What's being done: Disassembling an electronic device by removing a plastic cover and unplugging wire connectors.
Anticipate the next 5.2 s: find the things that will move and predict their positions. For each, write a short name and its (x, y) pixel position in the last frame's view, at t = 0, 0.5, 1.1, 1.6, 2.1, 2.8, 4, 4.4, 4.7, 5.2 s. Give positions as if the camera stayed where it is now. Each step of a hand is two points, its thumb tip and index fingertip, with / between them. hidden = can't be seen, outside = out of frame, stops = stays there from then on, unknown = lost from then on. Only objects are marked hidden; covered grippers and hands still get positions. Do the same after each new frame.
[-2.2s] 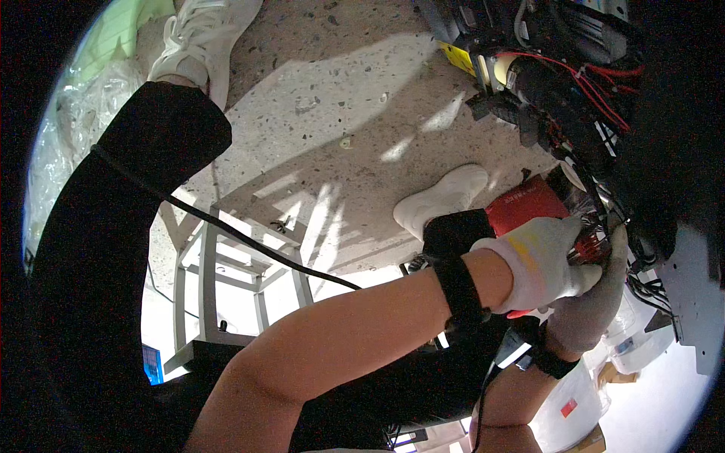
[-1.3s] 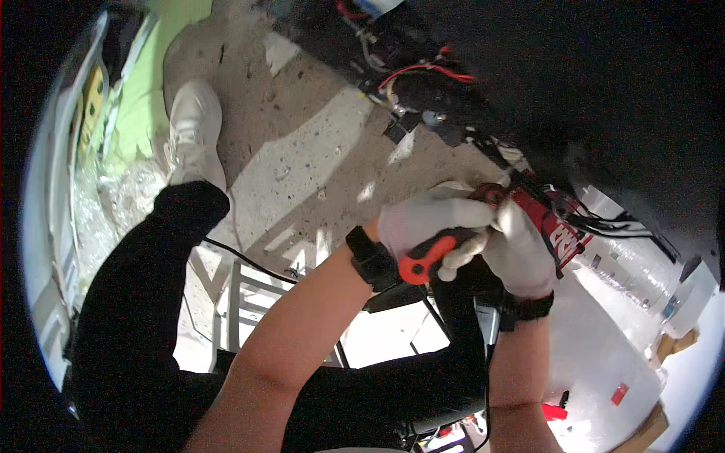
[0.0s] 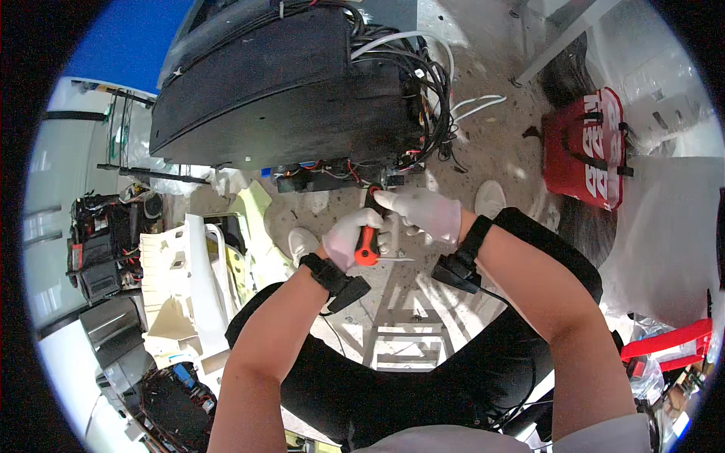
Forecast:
red and black folding hex key set: (369, 230) (388, 227) (389, 221) (395, 224) (392, 219) (392, 217) (389, 199) (391, 197) (394, 198) (396, 201)
left hand: (378, 221)/(385, 219) (404, 225)/(401, 223) (390, 223)/(400, 212) (413, 231)/(409, 230) (409, 225)/(409, 235) (411, 224)/(410, 236) (410, 229)/(404, 230) (411, 229)/(402, 229) (412, 226)/(403, 222) (406, 234)/(410, 230)
right hand: (375, 193)/(386, 219) (371, 200)/(379, 200) (378, 179)/(379, 182) (384, 182)/(383, 182) (384, 177)/(380, 175) (383, 175)/(386, 179) (422, 113)/(377, 152) (401, 123)/(388, 157) (385, 147)/(401, 171) (383, 131)/(387, 154)

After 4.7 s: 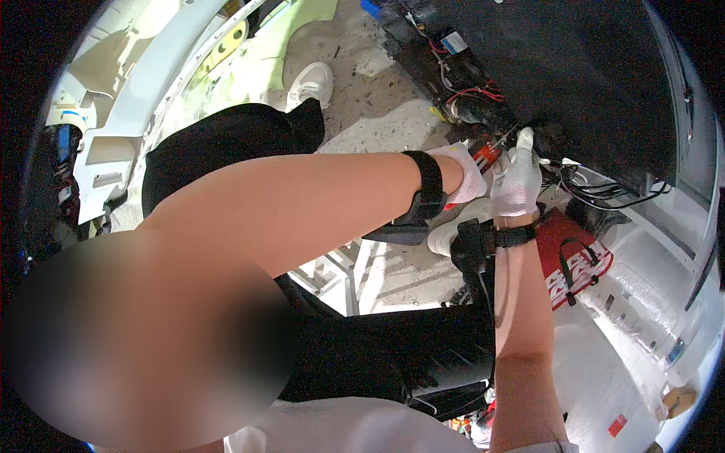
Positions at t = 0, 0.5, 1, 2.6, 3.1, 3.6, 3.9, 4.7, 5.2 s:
red and black folding hex key set: (484, 159) (479, 160) (463, 160) (499, 176) (501, 175) (511, 191) (513, 191) (510, 192) (514, 198)
left hand: (476, 194)/(463, 177) (462, 191)/(458, 188) (466, 193)/(452, 187) (503, 192)/(485, 183) (501, 192)/(480, 165) (497, 201)/(490, 179) (505, 206)/(496, 180) stops
right hand: (536, 133)/(520, 156) (555, 130)/(518, 130) (536, 123)/(510, 144) (514, 162)/(513, 155) (529, 143)/(518, 153) (531, 185)/(537, 167) (538, 165)/(535, 162) (535, 167)/(534, 160) (538, 180)/(538, 167)

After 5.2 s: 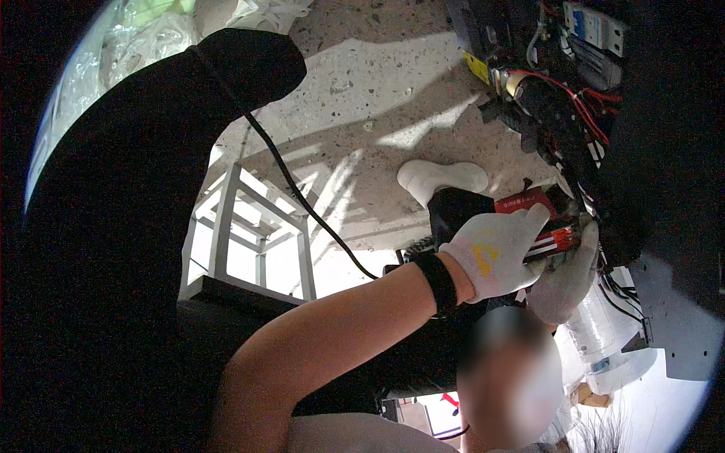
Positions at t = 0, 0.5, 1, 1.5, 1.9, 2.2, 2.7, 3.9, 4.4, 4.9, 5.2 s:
red and black folding hex key set: (544, 242) (545, 243) (558, 251) (552, 241) (541, 240) (532, 253) (549, 247) (553, 244) (549, 250) (530, 257) (527, 260)
left hand: (535, 263)/(535, 220) (532, 266)/(535, 219) (545, 269)/(548, 225) (538, 262)/(536, 220) (554, 266)/(540, 256) (559, 249)/(546, 262) (563, 275)/(534, 258) (547, 281)/(530, 240) (548, 272)/(527, 243) (537, 225)/(536, 227) (481, 263)/(519, 222)
right hand: (576, 235)/(581, 216) (583, 235)/(583, 213) (599, 236)/(580, 214) (577, 234)/(585, 218) (590, 233)/(583, 217) (587, 242)/(568, 219) (581, 242)/(559, 225) (575, 229)/(557, 210) (588, 240)/(563, 214) (587, 238)/(558, 215) (587, 236)/(558, 222)

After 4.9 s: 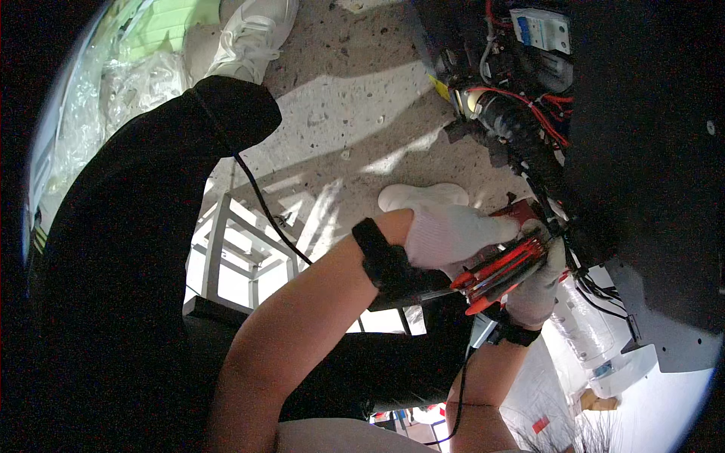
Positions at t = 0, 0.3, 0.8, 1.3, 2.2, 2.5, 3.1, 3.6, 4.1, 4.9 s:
red and black folding hex key set: (502, 270) (503, 273) (504, 278) (527, 262) (503, 260) (508, 254) (510, 258) (514, 258) (504, 266) (523, 253)
left hand: (504, 237)/(505, 240) (450, 278)/(490, 236) (517, 276)/(503, 247) (504, 276)/(497, 238) (494, 267)/(484, 258) (503, 259)/(487, 253) (507, 263)/(489, 256) (509, 265)/(490, 259) (525, 237)/(503, 269) (501, 270)/(496, 236)
right hand: (560, 245)/(530, 226) (562, 244)/(533, 233) (562, 247)/(536, 231) (529, 245)/(540, 228) (540, 247)/(542, 219) (528, 234)/(542, 218) (544, 241)/(559, 219) (536, 241)/(554, 220) (540, 236)/(541, 218) (552, 235)/(528, 227)

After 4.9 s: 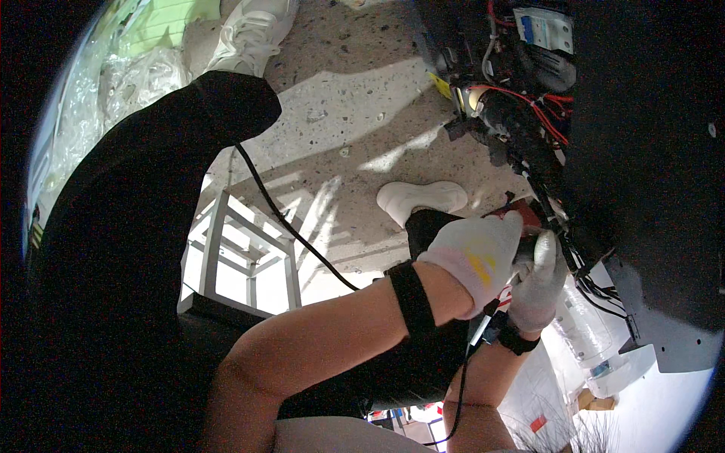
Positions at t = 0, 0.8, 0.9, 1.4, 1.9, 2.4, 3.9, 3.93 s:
red and black folding hex key set: (522, 251) (516, 241) (522, 244) (515, 277) (505, 240) (504, 265) (515, 244) (516, 244)
left hand: (501, 269)/(496, 234) (511, 273)/(487, 232) (507, 267)/(491, 229) (537, 254)/(526, 276) (510, 272)/(483, 230) (526, 239)/(504, 277) (520, 255)/(488, 239) (511, 259)/(485, 233)
right hand: (552, 234)/(528, 226) (526, 239)/(529, 224) (540, 235)/(530, 221) (567, 268)/(537, 224) (531, 226)/(515, 229) (559, 257)/(518, 228) (530, 239)/(535, 230) (524, 238)/(539, 226)

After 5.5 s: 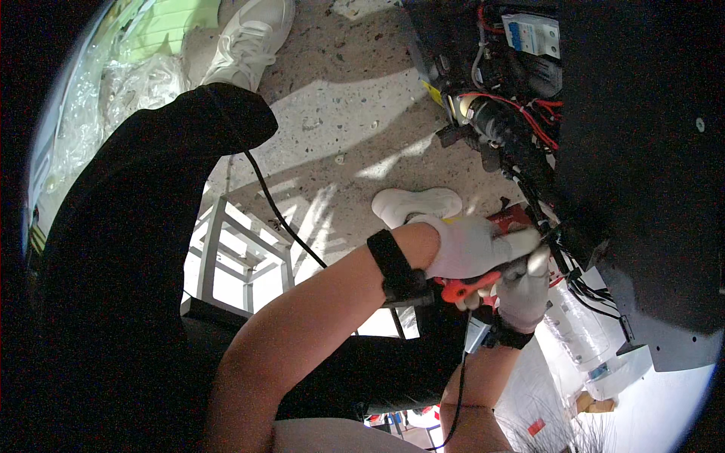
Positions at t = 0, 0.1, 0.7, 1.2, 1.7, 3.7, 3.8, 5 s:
red and black folding hex key set: (489, 274) (509, 249) (491, 274) (519, 250) (496, 276) (513, 248) (515, 248) (498, 258)
left hand: (543, 259)/(502, 274) (535, 271)/(491, 262) (526, 247)/(504, 281) (510, 276)/(493, 241) (536, 244)/(502, 251) (498, 277)/(483, 227) (496, 274)/(484, 227) (522, 229)/(503, 253)
right hand: (523, 261)/(526, 233) (503, 256)/(522, 238) (544, 256)/(525, 221) (544, 250)/(531, 238) (539, 260)/(519, 234) (527, 238)/(523, 226) (529, 234)/(523, 224) (566, 253)/(549, 223)

